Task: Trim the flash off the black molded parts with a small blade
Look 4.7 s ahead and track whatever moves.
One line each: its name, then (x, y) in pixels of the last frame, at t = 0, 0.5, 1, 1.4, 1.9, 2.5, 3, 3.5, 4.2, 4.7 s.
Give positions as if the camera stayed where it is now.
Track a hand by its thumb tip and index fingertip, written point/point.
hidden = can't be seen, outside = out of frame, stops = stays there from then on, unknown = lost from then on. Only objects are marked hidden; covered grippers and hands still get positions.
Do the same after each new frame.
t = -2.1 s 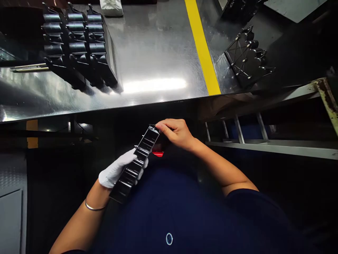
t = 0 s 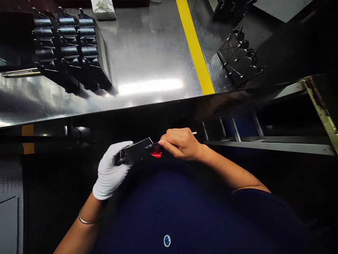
black molded plastic part: (135, 152) (145, 161) (137, 161) (137, 158) (139, 159) (129, 141) (133, 147) (131, 156) (130, 155) (131, 152)
small trimming blade with slim handle: (175, 138) (173, 139) (165, 139) (164, 138) (166, 142) (158, 142) (161, 140) (162, 133) (160, 142) (166, 151)
left hand: (134, 158)/(130, 145) (136, 165)/(138, 154) (136, 161)/(136, 150) (136, 156)/(138, 150) (139, 159)/(140, 147) (126, 143)/(129, 135) (130, 146)/(134, 136) (130, 152)/(133, 143) (128, 154)/(127, 151) (132, 158)/(135, 146)
right hand: (159, 142)/(163, 148) (158, 145)/(166, 149) (152, 176)/(160, 152) (146, 168)/(159, 147) (152, 162)/(161, 153) (148, 137)/(146, 137) (152, 137)/(148, 136) (156, 129)/(157, 134) (153, 141)/(155, 147) (152, 179)/(166, 163)

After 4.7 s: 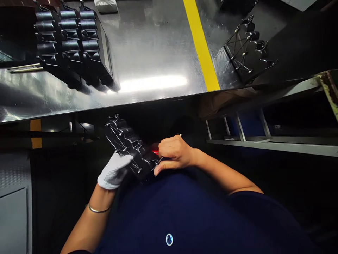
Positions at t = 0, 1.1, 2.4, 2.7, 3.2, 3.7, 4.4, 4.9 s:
black molded plastic part: (132, 148) (137, 135) (128, 146) (130, 146) (136, 150) (138, 150) (128, 142) (130, 145)
small trimming blade with slim handle: (168, 149) (178, 128) (164, 141) (165, 138) (170, 126) (172, 141) (158, 140) (161, 141)
left hand: (134, 155)/(136, 143) (137, 154)/(134, 143) (134, 154)/(130, 142) (134, 149)/(132, 140) (133, 148)/(135, 142) (131, 147)/(133, 141) (131, 144)/(128, 136) (127, 146)/(127, 139)
right hand: (153, 176)/(167, 161) (161, 138)/(161, 124) (145, 160)/(160, 150) (146, 150)/(158, 146) (148, 139)/(162, 138) (159, 153)/(169, 156) (146, 136)/(145, 140) (153, 142)/(151, 144)

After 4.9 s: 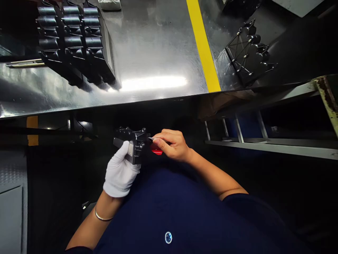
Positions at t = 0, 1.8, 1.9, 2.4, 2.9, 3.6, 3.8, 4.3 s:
black molded plastic part: (131, 143) (102, 143) (100, 144) (111, 144) (114, 144) (131, 145) (131, 145) (129, 144)
small trimming blade with slim handle: (163, 140) (162, 146) (162, 146) (165, 138) (171, 142) (175, 136) (175, 137) (174, 139)
left hand: (128, 145)/(128, 137) (130, 152)/(124, 148) (131, 151)/(125, 149) (129, 144)/(125, 140) (138, 146)/(132, 141) (141, 147)/(143, 142) (142, 146)/(144, 142) (137, 144)/(139, 141)
right hand: (154, 141)/(152, 143) (149, 145)/(153, 154) (148, 144)/(155, 154) (150, 136)/(150, 133) (150, 139)/(154, 145) (154, 151)/(164, 150) (155, 151)/(165, 150) (156, 156)/(167, 154)

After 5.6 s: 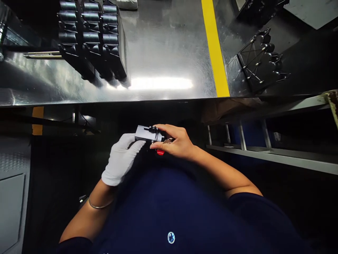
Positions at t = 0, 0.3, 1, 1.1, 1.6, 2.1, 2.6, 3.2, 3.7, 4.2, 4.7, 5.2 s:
black molded plastic part: (148, 138) (146, 161) (145, 163) (146, 163) (146, 160) (147, 161) (146, 159) (148, 160) (149, 160) (146, 154) (145, 152) (142, 152)
small trimming blade with slim handle: (168, 141) (170, 136) (168, 147) (168, 147) (171, 145) (170, 148) (171, 147) (174, 148) (174, 147) (173, 143) (172, 147) (174, 137)
left hand: (141, 141)/(142, 138) (145, 143)/(147, 146) (146, 145)/(147, 150) (145, 146)/(147, 150) (144, 145)/(145, 149) (143, 145)/(144, 148) (141, 143)/(142, 147) (144, 145)/(145, 148) (144, 144)/(144, 150) (139, 138)/(140, 143) (138, 134)/(140, 141) (138, 127)/(140, 142)
right hand: (150, 148)/(150, 128) (164, 135)/(156, 134) (161, 153)/(151, 146) (161, 153)/(151, 146) (162, 143)/(161, 150) (158, 149)/(161, 157) (161, 150)/(162, 157) (160, 152)/(170, 161) (155, 172)/(173, 162) (151, 161)/(166, 153) (155, 162)/(167, 160) (156, 136)/(158, 139)

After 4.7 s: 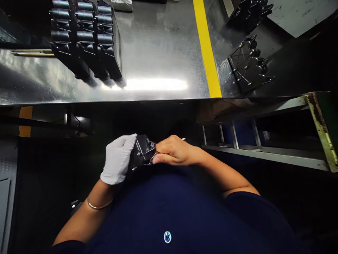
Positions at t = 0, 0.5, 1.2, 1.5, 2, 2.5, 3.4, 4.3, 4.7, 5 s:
black molded plastic part: (142, 152) (139, 151) (139, 152) (139, 150) (143, 149) (137, 129) (122, 42) stops
black molded plastic part: (249, 65) (249, 65) (249, 65) (249, 65) (249, 65) (249, 65) (255, 64) (156, 124) stops
small trimming blade with slim handle: (169, 146) (171, 136) (169, 143) (170, 142) (171, 147) (166, 146) (280, 78) (191, 100) (185, 99) (192, 101)
left hand: (135, 134)/(137, 141) (135, 127)/(137, 142) (132, 129)/(136, 142) (132, 130)/(135, 141) (132, 133)/(134, 140) (113, 108)/(124, 111) (144, 122)/(145, 122) (152, 124)/(148, 115) stops
right hand: (152, 161)/(164, 159) (153, 135)/(155, 139) (153, 144)/(154, 150) (154, 144)/(156, 151) (157, 167)/(164, 159) (145, 149)/(149, 123) (256, 69)/(252, 78) (167, 93)/(171, 97) (166, 91)/(170, 97) (170, 98)/(173, 103)

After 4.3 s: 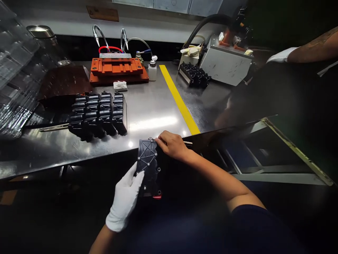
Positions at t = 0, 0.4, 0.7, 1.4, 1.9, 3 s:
small trimming blade with slim handle: (174, 141) (169, 141) (175, 143) (178, 149) (178, 151) (178, 158)
right hand: (155, 139)/(158, 141) (154, 139)/(158, 141) (157, 144)/(161, 147) (159, 151)/(163, 153) (159, 151)/(163, 155) (160, 155)/(163, 159)

